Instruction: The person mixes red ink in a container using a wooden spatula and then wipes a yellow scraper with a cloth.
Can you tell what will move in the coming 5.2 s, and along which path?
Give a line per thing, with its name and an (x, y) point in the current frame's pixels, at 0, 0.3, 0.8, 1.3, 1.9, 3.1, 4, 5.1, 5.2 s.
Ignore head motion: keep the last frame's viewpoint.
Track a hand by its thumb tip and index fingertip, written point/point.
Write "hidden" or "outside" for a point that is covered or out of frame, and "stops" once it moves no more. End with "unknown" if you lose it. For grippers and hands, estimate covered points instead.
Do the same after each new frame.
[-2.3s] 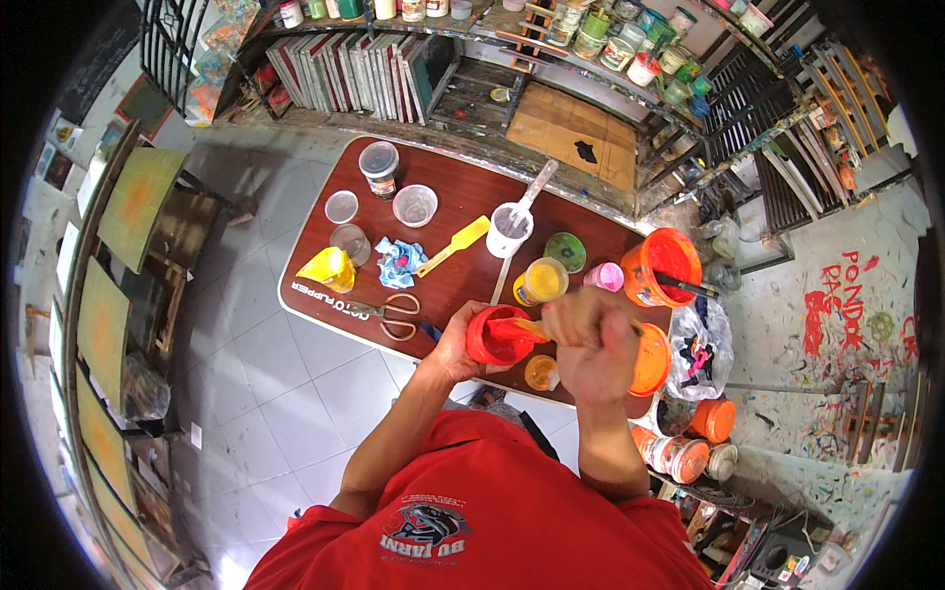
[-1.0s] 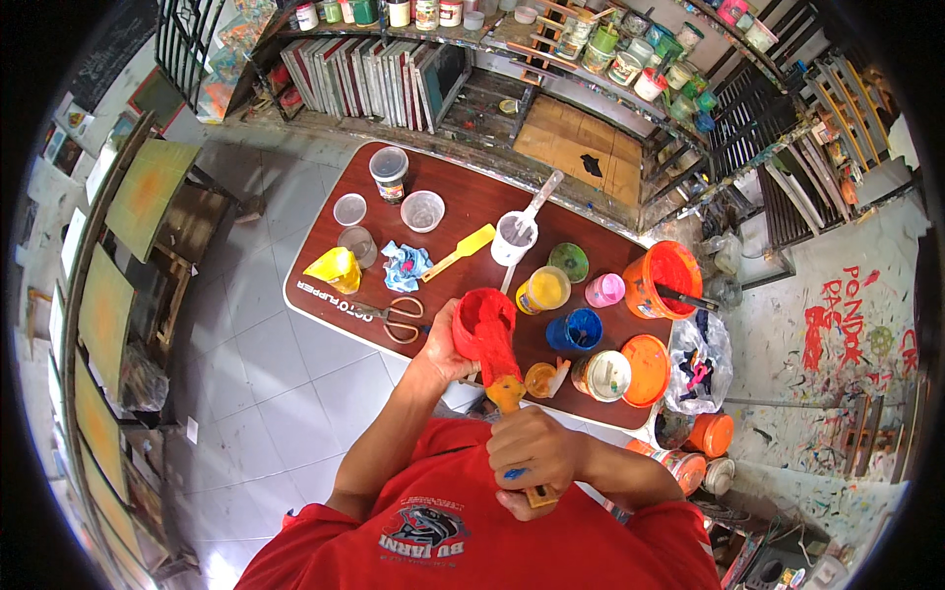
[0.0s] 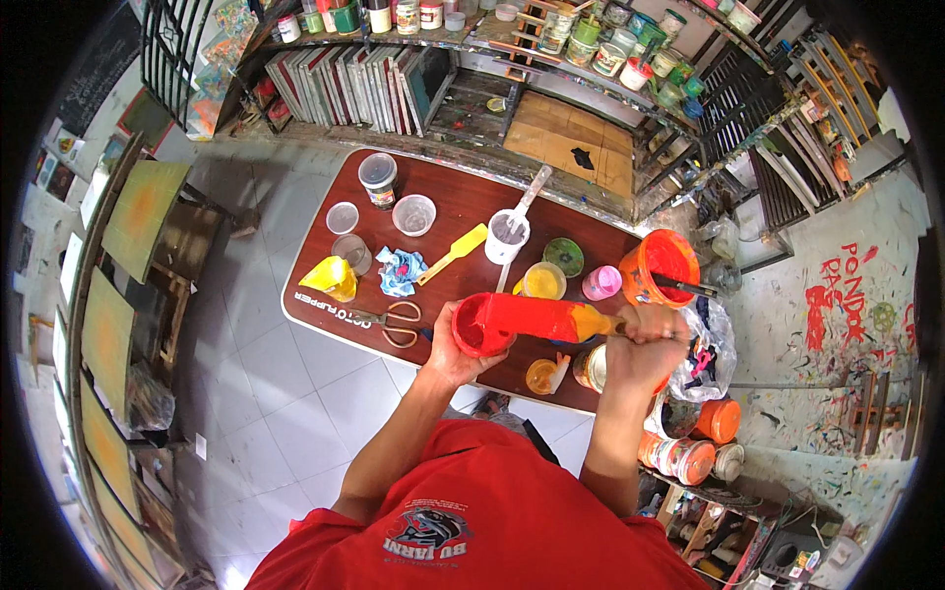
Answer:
small red ink container: (480, 326) (486, 328) (487, 330) (483, 333) (487, 332) (479, 294) (495, 311) (508, 304) (511, 301)
ink-coated wooden spatula: (585, 322) (551, 324) (532, 325) (566, 324) (613, 314) (503, 378) (544, 314) (508, 330) (505, 322)
left hand: (454, 299)/(493, 299) (456, 301)/(495, 299) (456, 299)/(498, 302) (458, 302)/(494, 303) (462, 303)/(499, 304) (450, 275)/(488, 268) (459, 284)/(500, 281) (470, 287)/(518, 279) (473, 283)/(523, 275)
right hand: (677, 312)/(665, 339) (627, 306)/(622, 331) (594, 303)/(595, 325) (641, 295)/(637, 321) (714, 281)/(703, 310) (489, 492)/(501, 479) (613, 291)/(612, 311) (463, 445)/(482, 433) (461, 434)/(479, 424)

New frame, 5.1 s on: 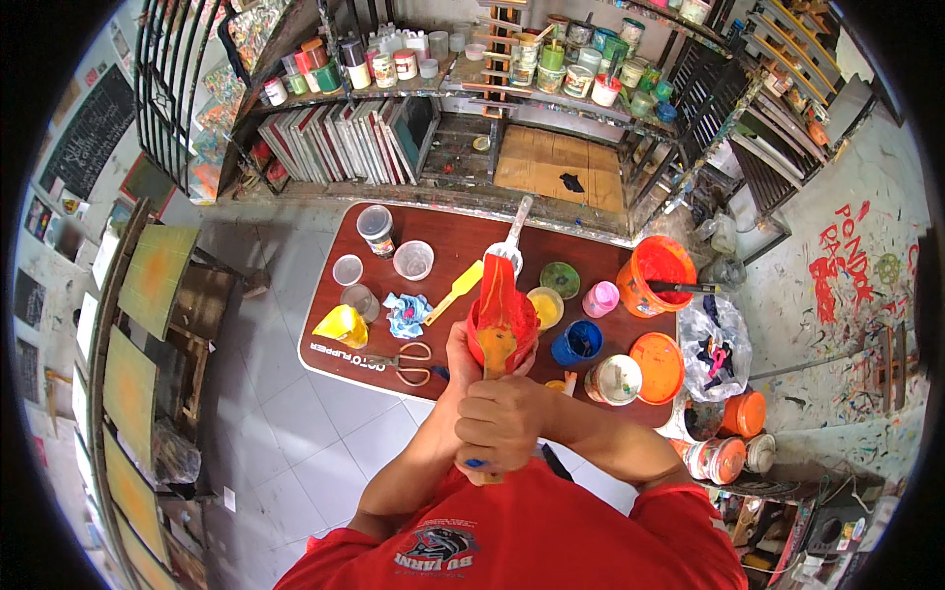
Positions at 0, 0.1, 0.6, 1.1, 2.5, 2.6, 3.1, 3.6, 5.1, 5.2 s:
small red ink container: (503, 329) (505, 326) (484, 306) (464, 323) (475, 332) (478, 336) (492, 357) (486, 361) (484, 358) (483, 352)
ink-coated wooden spatula: (496, 348) (496, 343) (496, 394) (637, 320) (604, 319) (601, 319) (515, 312) (522, 374) (519, 320) (516, 327)
left hand: (466, 318)/(509, 305) (468, 313)/(513, 300) (450, 306)/(485, 288) (449, 298)/(488, 295) (441, 314)/(475, 307) (443, 315)/(478, 310) (462, 322)/(496, 329) (469, 321)/(494, 334) (462, 325)/(491, 334) (459, 322)/(487, 328)
right hand: (467, 457)/(483, 444) (468, 449)/(482, 438) (481, 506)/(505, 494) (759, 311)/(738, 344) (706, 287)/(690, 316) (706, 287)/(689, 317) (536, 324)/(539, 333) (528, 435)/(546, 426) (499, 311)/(514, 341) (524, 302)/(522, 333)

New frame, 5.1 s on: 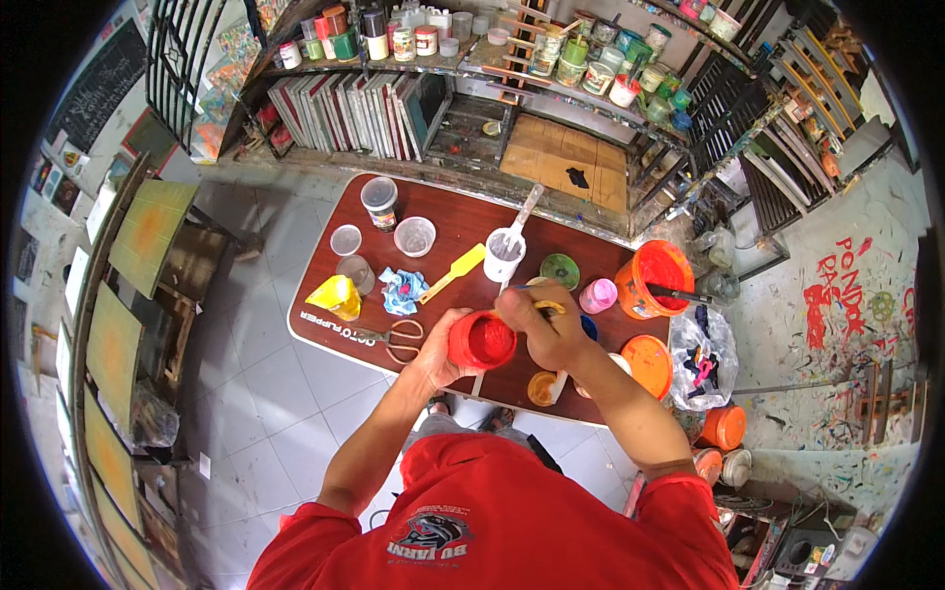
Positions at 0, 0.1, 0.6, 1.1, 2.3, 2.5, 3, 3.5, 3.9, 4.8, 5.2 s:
small red ink container: (481, 341) (481, 335) (497, 327) (504, 332) (500, 343) (494, 336) (493, 335) (494, 333) (491, 339) (464, 345) (467, 351)
ink-coated wooden spatula: (529, 305) (523, 312) (558, 312) (560, 326) (520, 325) (523, 325) (516, 327) (513, 332) (503, 336) (484, 326) (479, 329)
left hand: (462, 306)/(490, 318) (459, 302)/(486, 310) (470, 305)/(499, 307) (479, 305)/(508, 309) (483, 315)/(509, 316) (475, 312)/(501, 313) (476, 311)/(504, 313) (478, 310)/(508, 314) (471, 315)/(501, 318) (451, 320)/(479, 336) (451, 335)/(459, 347)
right hand: (510, 293)/(521, 326) (534, 287)/(528, 318) (623, 265)/(605, 303) (606, 305)/(593, 353) (530, 301)/(531, 335) (542, 309)/(538, 345) (545, 315)/(538, 347) (523, 331)/(525, 351) (522, 335)/(527, 356) (495, 323)/(500, 332) (481, 328)/(490, 336)

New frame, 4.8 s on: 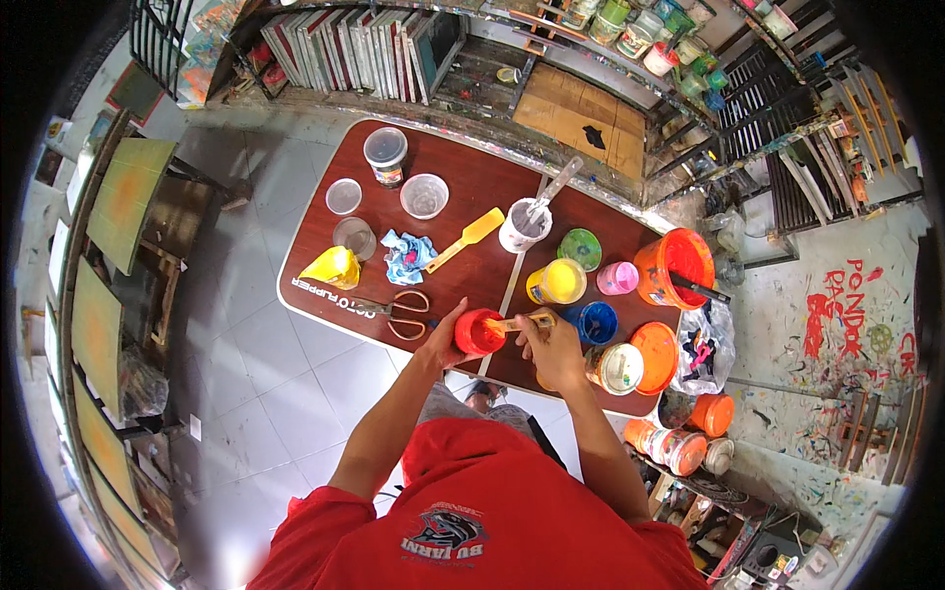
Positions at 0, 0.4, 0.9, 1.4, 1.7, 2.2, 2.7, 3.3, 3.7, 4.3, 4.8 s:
small red ink container: (478, 332) (475, 328) (480, 311) stops
ink-coated wooden spatula: (509, 324) (497, 316) (506, 304) (516, 302) stops
yellow plastic pouch: (331, 267) (331, 267) (331, 267) (331, 267) (336, 272) (419, 354) (449, 352) (448, 340) (447, 339) (447, 339) (412, 331)
left hand: (462, 297)/(490, 315) (457, 305)/(464, 317) (395, 304)/(391, 303) (314, 272)/(306, 268) (318, 274)/(314, 272) (403, 348)/(405, 348) (440, 328)/(440, 328) (447, 315)/(445, 317) (445, 312)/(445, 316) (444, 319)/(445, 320) (387, 332)/(390, 328)
right hand: (520, 318)/(522, 326) (498, 313)/(505, 320) (519, 298)/(517, 309) (505, 367)/(512, 368) (473, 380)/(484, 374) (448, 351)/(431, 335) (463, 362)/(451, 358) (462, 351)/(453, 350) (462, 349)/(452, 351) (460, 350)/(452, 347) (468, 384)/(481, 365)

